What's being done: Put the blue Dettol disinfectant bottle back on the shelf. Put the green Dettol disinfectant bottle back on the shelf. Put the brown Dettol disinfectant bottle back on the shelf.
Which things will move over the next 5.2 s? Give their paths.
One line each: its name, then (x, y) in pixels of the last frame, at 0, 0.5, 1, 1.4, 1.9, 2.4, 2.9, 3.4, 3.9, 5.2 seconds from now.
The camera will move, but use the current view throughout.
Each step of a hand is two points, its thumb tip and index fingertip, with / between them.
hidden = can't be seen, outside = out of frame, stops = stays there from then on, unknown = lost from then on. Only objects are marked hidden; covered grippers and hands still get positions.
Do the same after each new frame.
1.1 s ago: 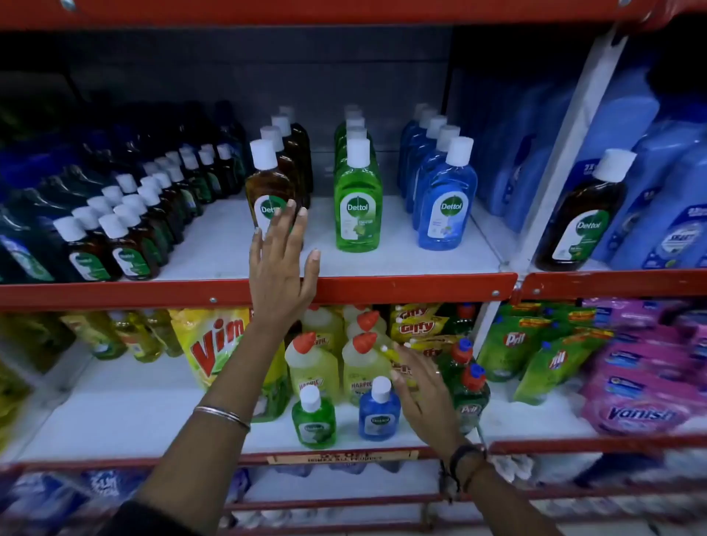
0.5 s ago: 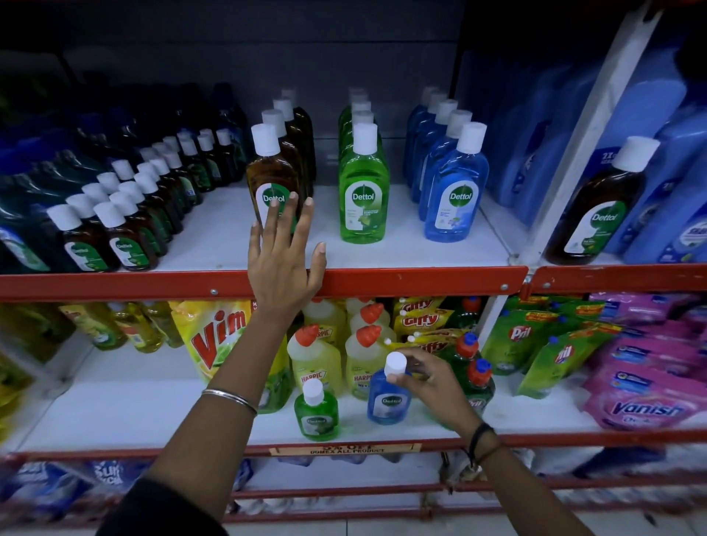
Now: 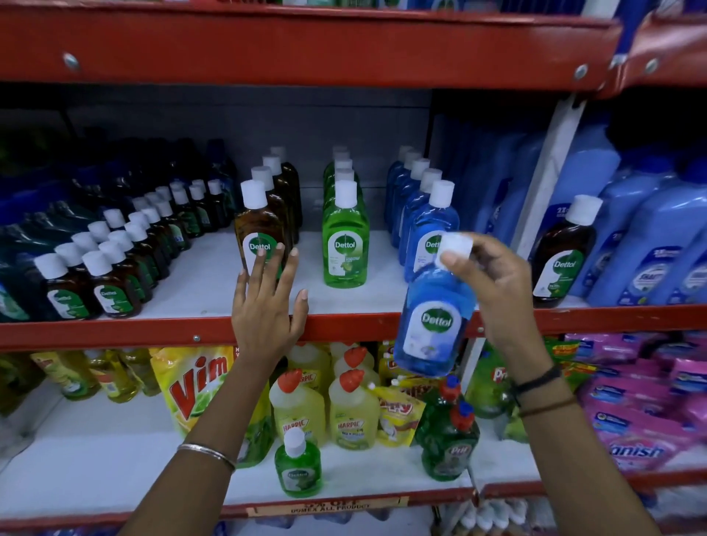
blue Dettol bottle: (436, 311) (447, 252) (443, 262) stops
green Dettol bottle: (297, 465) (297, 465) (297, 465) (297, 465) (292, 467) (324, 363) (350, 257) (346, 263) (340, 267) (340, 267)
brown Dettol bottle: (563, 257) (563, 257) (563, 257) (563, 257) (563, 257) (563, 257) (563, 257) (563, 257) (563, 257) (343, 253)
left hand: (301, 287)/(290, 249) (299, 288)/(288, 251) (298, 288)/(287, 251) (261, 292)/(250, 260) (264, 295)/(254, 260) (265, 295)/(255, 259) (264, 296)/(255, 262) (265, 297)/(256, 263) (263, 294)/(251, 264) (216, 298)/(203, 263)
right hand: (442, 253)/(446, 241) (454, 198)/(456, 189) (452, 219)/(470, 198) (345, 367)/(342, 353) (285, 460)/(284, 433) (329, 320)/(334, 293) (350, 207)/(361, 193) (348, 229)/(356, 207) (598, 196)/(610, 181) (324, 169)/(359, 156)

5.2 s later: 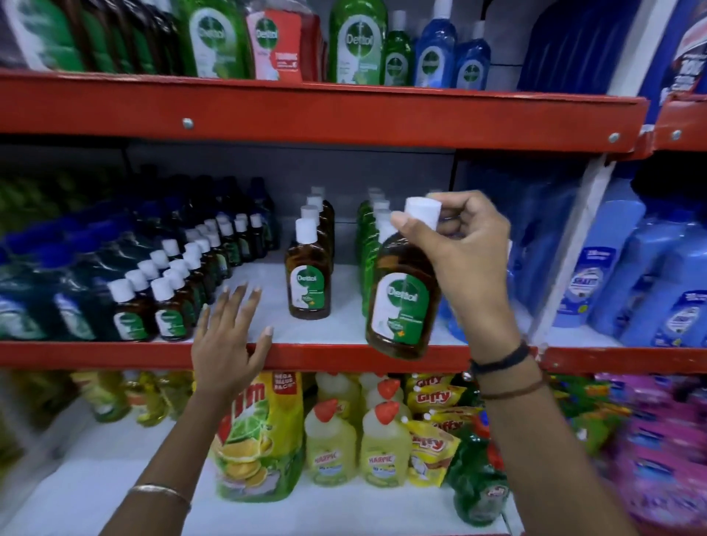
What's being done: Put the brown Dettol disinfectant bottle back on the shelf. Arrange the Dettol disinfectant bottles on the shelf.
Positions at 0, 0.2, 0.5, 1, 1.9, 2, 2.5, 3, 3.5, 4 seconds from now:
brown Dettol bottle: (404, 287) (334, 281) (309, 289) stops
left hand: (268, 324)/(255, 291) (266, 324)/(255, 292) (266, 323)/(256, 290) (271, 301)/(264, 269) (327, 309)/(331, 278) (363, 302)/(366, 274) (366, 291)/(371, 269) (364, 291)/(374, 272) (486, 280)/(466, 264) (473, 283)/(477, 267)
right hand: (397, 214)/(426, 203) (319, 224)/(347, 209) (291, 245)/(312, 231) (326, 278)/(327, 262) (404, 308)/(408, 277) (428, 305)/(430, 276) (446, 289)/(417, 271) (452, 289)/(420, 272) (531, 305)/(532, 284) (557, 285)/(508, 276)

